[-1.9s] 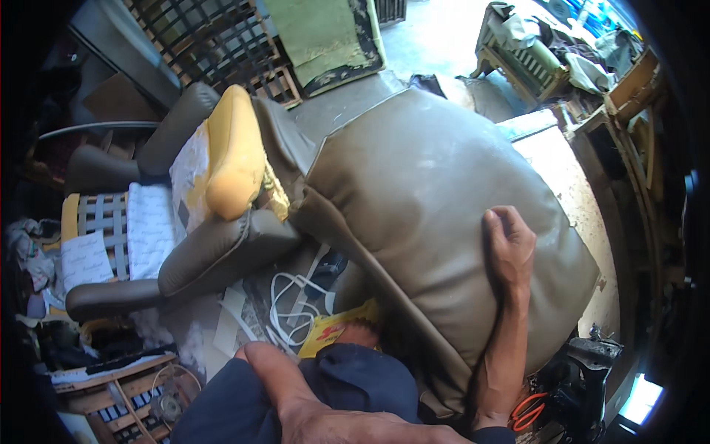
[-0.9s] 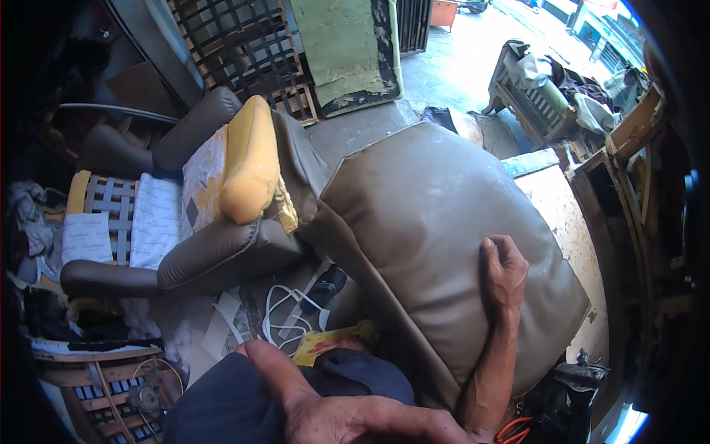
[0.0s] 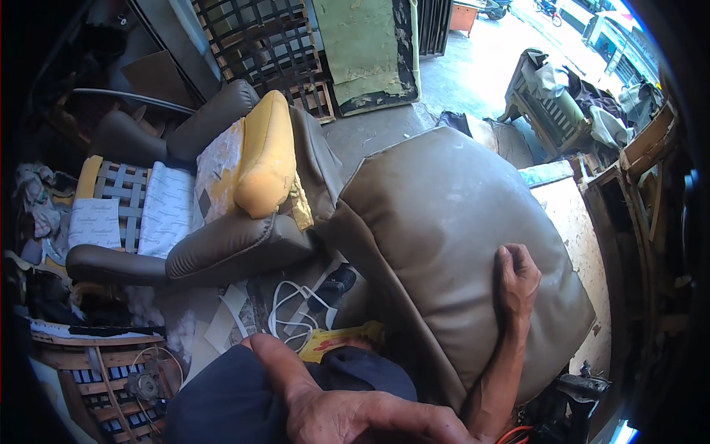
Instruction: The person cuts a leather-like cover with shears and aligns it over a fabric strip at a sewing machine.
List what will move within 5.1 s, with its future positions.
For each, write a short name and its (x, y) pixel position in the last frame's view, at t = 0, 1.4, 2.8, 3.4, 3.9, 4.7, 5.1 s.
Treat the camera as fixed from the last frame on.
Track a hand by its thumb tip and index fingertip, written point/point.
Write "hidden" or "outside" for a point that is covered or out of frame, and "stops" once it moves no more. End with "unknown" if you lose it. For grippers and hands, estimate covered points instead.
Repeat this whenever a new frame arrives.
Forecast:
brown padded leather-like cover: (448, 254) (448, 254) (448, 254) (448, 254) (448, 254) (445, 263) (450, 272)

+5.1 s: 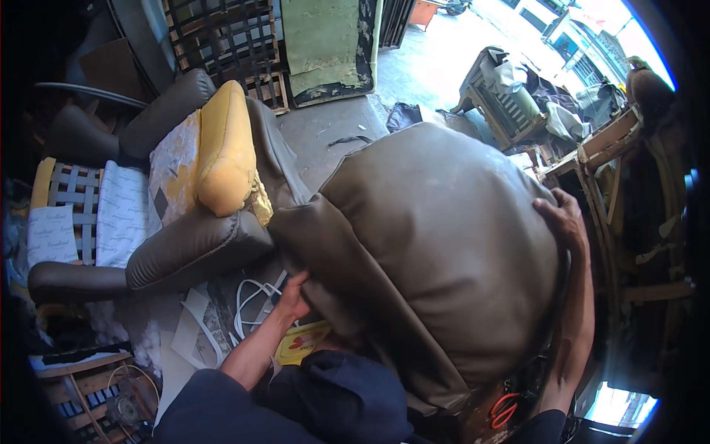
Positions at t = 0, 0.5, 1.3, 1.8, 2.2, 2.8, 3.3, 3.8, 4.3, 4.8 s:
brown padded leather-like cover: (430, 258) (487, 260) (491, 282) (408, 331) (297, 152) (226, 173) (258, 198) (326, 8) (492, 253) (473, 274)
left hand: (308, 266)/(324, 263) (295, 273)/(311, 267) (380, 296)/(397, 280) (360, 304)/(370, 292) (295, 234)/(313, 217) (313, 223)/(319, 226) (263, 265)/(272, 257) (66, 78)/(63, 66) (424, 319)/(453, 288) (372, 327)/(372, 319)
right hand: (538, 202)/(540, 201) (600, 198)/(599, 188) (614, 326)/(619, 313) (503, 410)/(502, 384) unknown

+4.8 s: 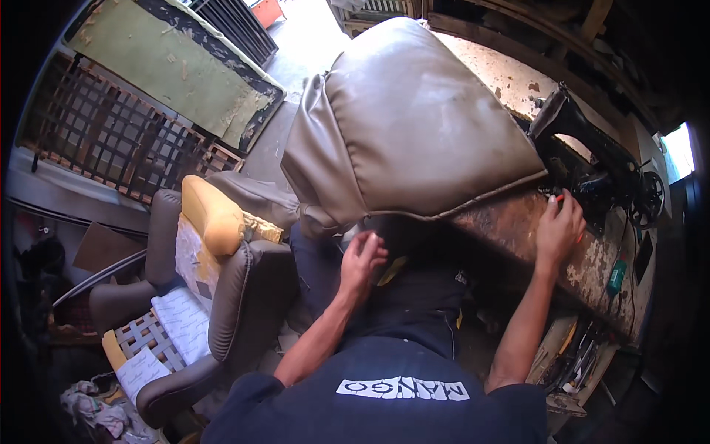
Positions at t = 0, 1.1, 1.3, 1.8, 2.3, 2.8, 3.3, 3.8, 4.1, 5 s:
brown padded leather-like cover: (405, 133) (390, 143) (387, 144) (390, 140) (389, 140) stops
orange-handled shears: (560, 201) (388, 279) (387, 280) (390, 276) (390, 275) (387, 275) (387, 270) (389, 268) (405, 272) (431, 246)
left hand: (374, 240)/(373, 235) (360, 220)/(361, 223) (360, 220)/(362, 223) (361, 220)/(363, 223) (359, 217)/(360, 221) (363, 217)/(363, 219) (362, 216)/(359, 219) (362, 218)/(358, 222) (356, 217)/(353, 217) (363, 227)/(361, 224)
right hand: (555, 196)/(563, 189) (381, 288)/(384, 276) (380, 291)/(384, 277) (379, 288)/(387, 270) (380, 288)/(386, 274) (376, 288)/(382, 272) (378, 283)/(380, 267) (376, 278)/(382, 271) (379, 287)/(402, 261) (410, 240)/(423, 237)

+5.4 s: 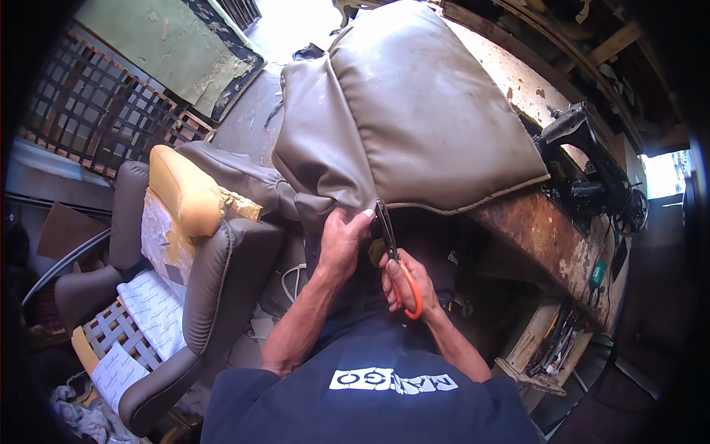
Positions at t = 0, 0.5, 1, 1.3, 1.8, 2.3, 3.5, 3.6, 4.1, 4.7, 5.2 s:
brown padded leather-like cover: (406, 124) (405, 123) (404, 122) (403, 122) (402, 122) (401, 123) (397, 127) (397, 127) (402, 144) (400, 149) (403, 151)
orange-handled shears: (395, 260) (388, 241) (384, 237) (384, 234) (383, 231) (379, 227) (378, 231) (377, 231) (393, 269) (401, 277) (398, 275)
left hand: (371, 210)/(368, 207) (368, 214)/(366, 213) (366, 216)/(365, 210) (366, 215)/(365, 209) (360, 216)/(360, 209) (359, 217)/(356, 214) (354, 224)/(351, 222) (354, 227)/(354, 221) (375, 265)/(374, 263) (368, 270)/(369, 268) (366, 270)/(367, 269)
right hand: (386, 259)/(382, 269) (386, 231)/(372, 247) (388, 228)/(371, 243) (389, 223)/(369, 239) (390, 220)/(370, 236) (386, 216)/(366, 232) (376, 224)/(364, 236) (376, 222)/(364, 234) (391, 259)/(383, 272) (405, 273)/(385, 273) (399, 272)/(383, 277)

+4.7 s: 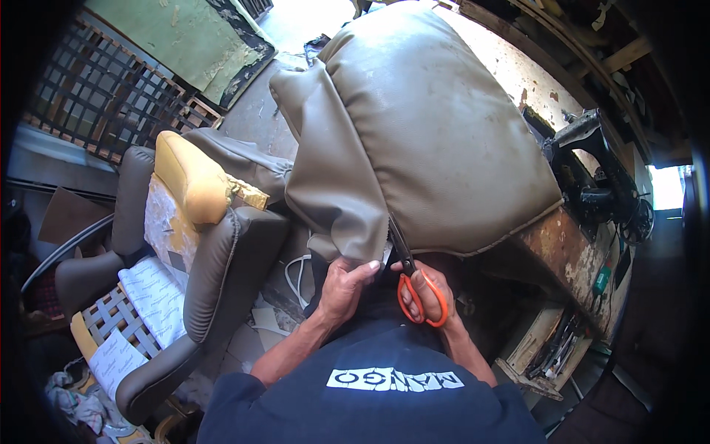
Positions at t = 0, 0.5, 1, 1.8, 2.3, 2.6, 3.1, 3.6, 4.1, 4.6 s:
brown padded leather-like cover: (416, 144) (418, 146) (416, 142) (411, 143) (414, 142) (412, 142) (412, 138) (420, 127) (412, 134) (410, 134)
orange-handled shears: (410, 273) (408, 271) (397, 257) (397, 252) (398, 256) (397, 252) (401, 256) (436, 199) (389, 261) (383, 259)
left hand: (378, 265)/(379, 263) (376, 265)/(376, 263) (382, 275)/(390, 261) (377, 276)/(385, 253) (367, 271)/(369, 262) (369, 274)/(373, 266) (322, 246)/(324, 240) (337, 193)/(350, 172) (352, 208)/(359, 200) (345, 201)/(357, 191)
right hand: (415, 270)/(395, 268) (410, 268)/(392, 273) (403, 249)/(391, 277) (408, 243)/(390, 274) (406, 250)/(382, 259) (409, 243)/(381, 255) (408, 252)/(383, 262) (413, 200)/(424, 182) (388, 260)/(375, 266) (384, 255)/(371, 267)

